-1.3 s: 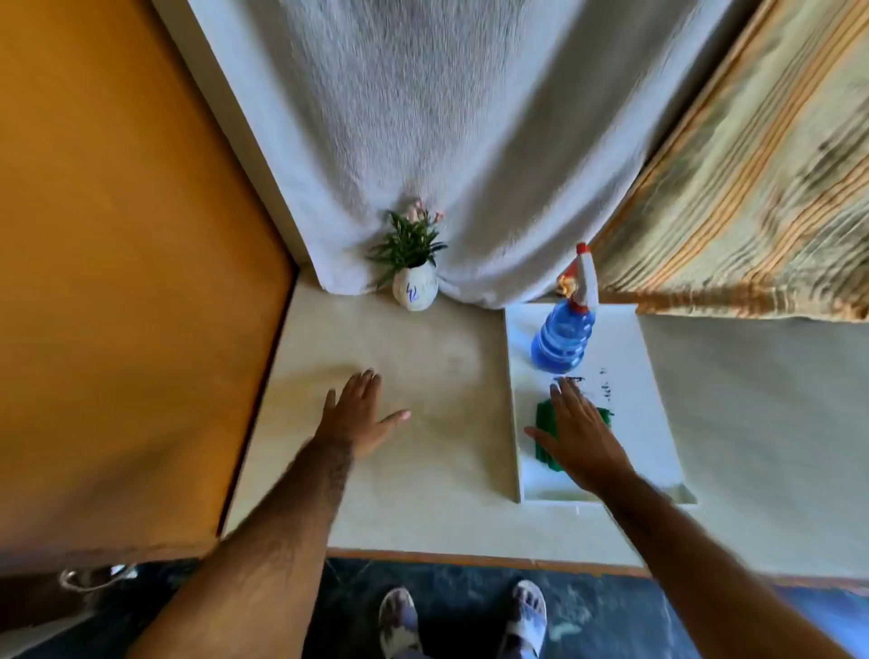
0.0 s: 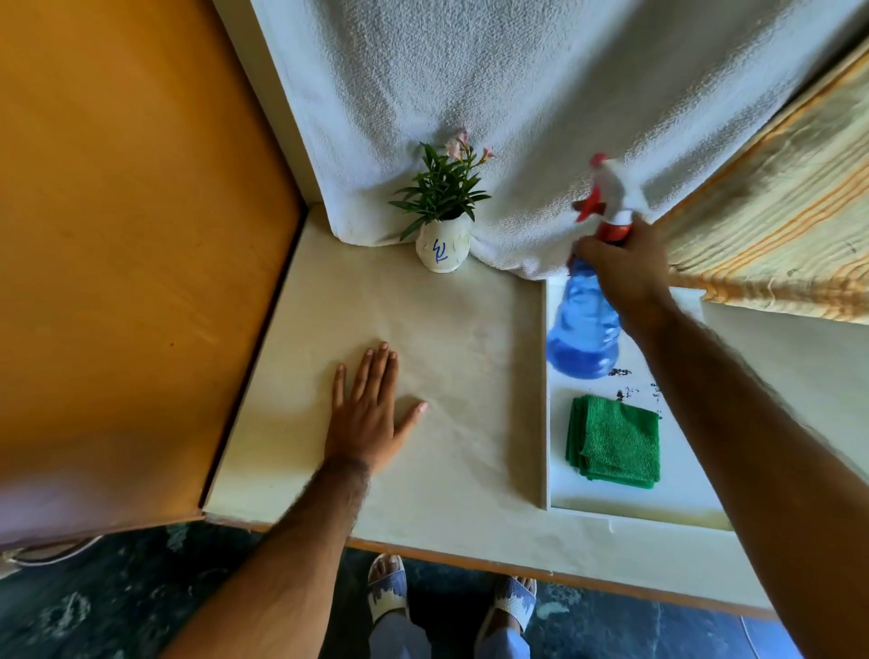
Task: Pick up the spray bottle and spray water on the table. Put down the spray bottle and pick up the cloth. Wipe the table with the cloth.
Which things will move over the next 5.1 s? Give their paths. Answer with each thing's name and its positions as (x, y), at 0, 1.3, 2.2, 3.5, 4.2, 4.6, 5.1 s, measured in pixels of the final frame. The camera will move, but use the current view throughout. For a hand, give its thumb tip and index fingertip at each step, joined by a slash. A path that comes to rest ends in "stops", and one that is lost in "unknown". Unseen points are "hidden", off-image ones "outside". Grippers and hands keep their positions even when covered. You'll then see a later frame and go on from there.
blue spray bottle: (591, 299) (579, 289) (634, 296) stops
green folded cloth: (614, 440) (614, 440) (614, 440) (421, 273) (412, 299) (418, 274) (399, 275)
right hand: (576, 255)/(572, 226) (584, 238)/(582, 233) (607, 344)/(657, 321) (440, 285)/(413, 268) (452, 300)/(403, 295) (444, 276)/(411, 278) (436, 279)/(389, 279)

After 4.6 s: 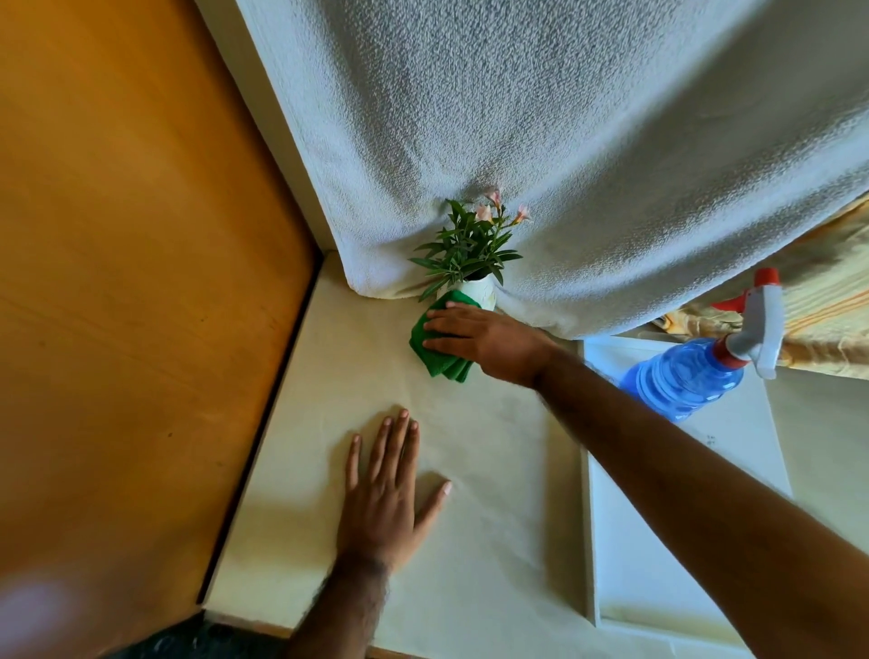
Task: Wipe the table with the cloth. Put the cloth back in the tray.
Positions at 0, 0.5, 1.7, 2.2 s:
green folded cloth: (443, 337) (423, 341) (472, 356) (495, 393)
right hand: (472, 339)/(435, 338) (463, 344)/(411, 342) (491, 364)/(465, 348) (525, 409)/(491, 369)

